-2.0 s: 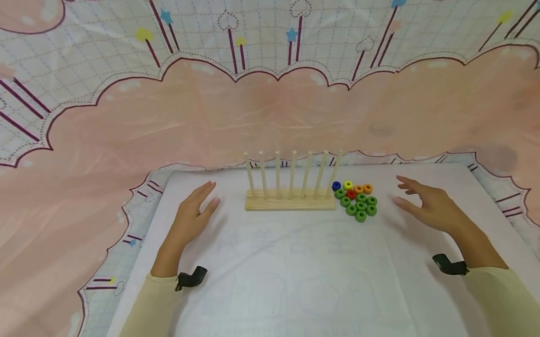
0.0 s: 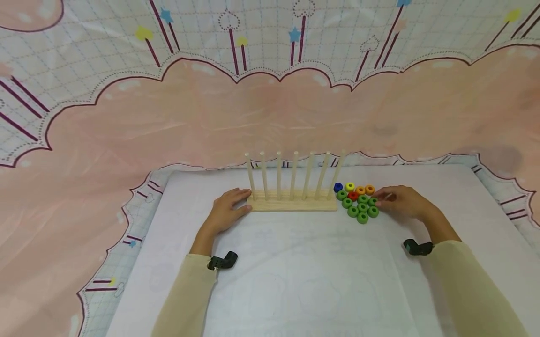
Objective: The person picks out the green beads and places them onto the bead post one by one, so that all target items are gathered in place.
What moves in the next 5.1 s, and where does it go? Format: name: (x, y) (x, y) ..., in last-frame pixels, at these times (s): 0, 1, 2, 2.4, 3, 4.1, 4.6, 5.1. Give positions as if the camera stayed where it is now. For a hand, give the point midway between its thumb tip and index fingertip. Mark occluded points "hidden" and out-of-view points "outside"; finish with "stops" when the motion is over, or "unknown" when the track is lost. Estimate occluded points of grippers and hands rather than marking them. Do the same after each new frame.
green wooden bead: (373, 201) (377, 197) (368, 180) (365, 172) (363, 164) (350, 143) (334, 144) (328, 149)
right hand: (367, 201) (371, 196) (362, 179) (359, 171) (356, 161) (344, 140) (329, 142) (322, 148)

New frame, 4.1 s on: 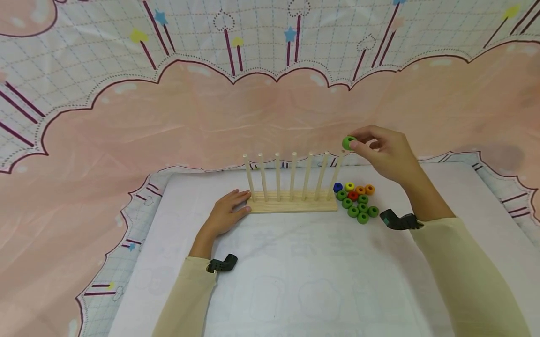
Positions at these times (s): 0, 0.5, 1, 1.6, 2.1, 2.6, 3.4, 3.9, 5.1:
green wooden bead: (348, 142) (333, 144) (326, 150) (325, 155) (325, 156) (324, 156) (323, 157) (324, 158) (316, 198)
right hand: (343, 140) (327, 142) (320, 148) (319, 154) (319, 155) (318, 155) (318, 155) (318, 155) (342, 164)

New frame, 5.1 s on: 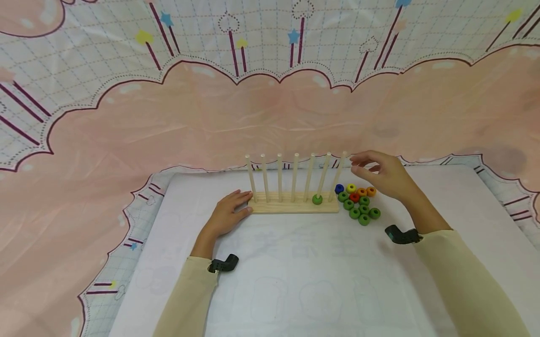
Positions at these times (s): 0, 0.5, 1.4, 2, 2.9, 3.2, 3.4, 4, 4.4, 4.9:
green wooden bead: (375, 213) (375, 213) (375, 213) (375, 213) (377, 212) (381, 206) (382, 202) (380, 182) (376, 171) (367, 159)
right hand: (344, 165) (366, 185) (370, 206) (368, 213) (370, 213) (374, 205) (376, 202) (374, 182) (368, 169) (358, 157)

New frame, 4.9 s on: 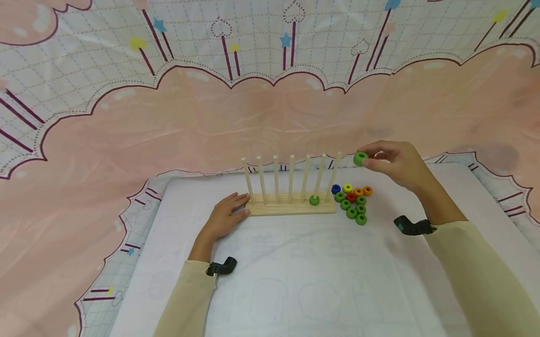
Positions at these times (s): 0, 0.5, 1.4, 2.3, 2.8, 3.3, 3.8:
green wooden bead: (360, 159) (344, 149) (325, 152) (323, 159) stops
right hand: (353, 157) (339, 149) (320, 152) (318, 159) stops

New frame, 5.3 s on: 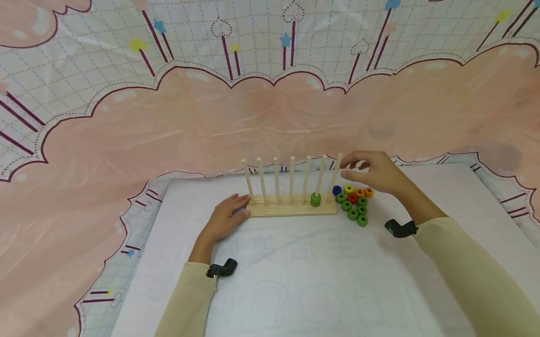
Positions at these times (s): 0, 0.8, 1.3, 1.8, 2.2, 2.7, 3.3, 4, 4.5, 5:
green wooden bead: (362, 202) (362, 202) (362, 202) (362, 202) (361, 201) (362, 202) (364, 200) (363, 192) (361, 182) (356, 170)
right hand: (335, 171) (354, 190) (356, 198) (357, 201) (357, 202) (357, 203) (357, 200) (357, 193) (353, 181) (348, 168)

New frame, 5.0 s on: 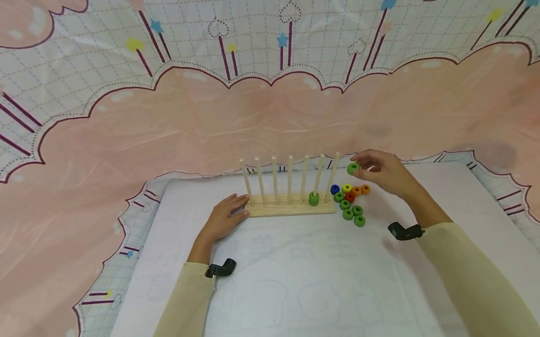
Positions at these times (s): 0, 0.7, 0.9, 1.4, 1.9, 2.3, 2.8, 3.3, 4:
green wooden bead: (354, 168) (348, 149) (344, 147) (330, 148) (324, 152) (321, 158) (321, 159) (321, 159) (315, 192)
right hand: (346, 167) (342, 149) (338, 145) (324, 147) (319, 151) (317, 157) stops

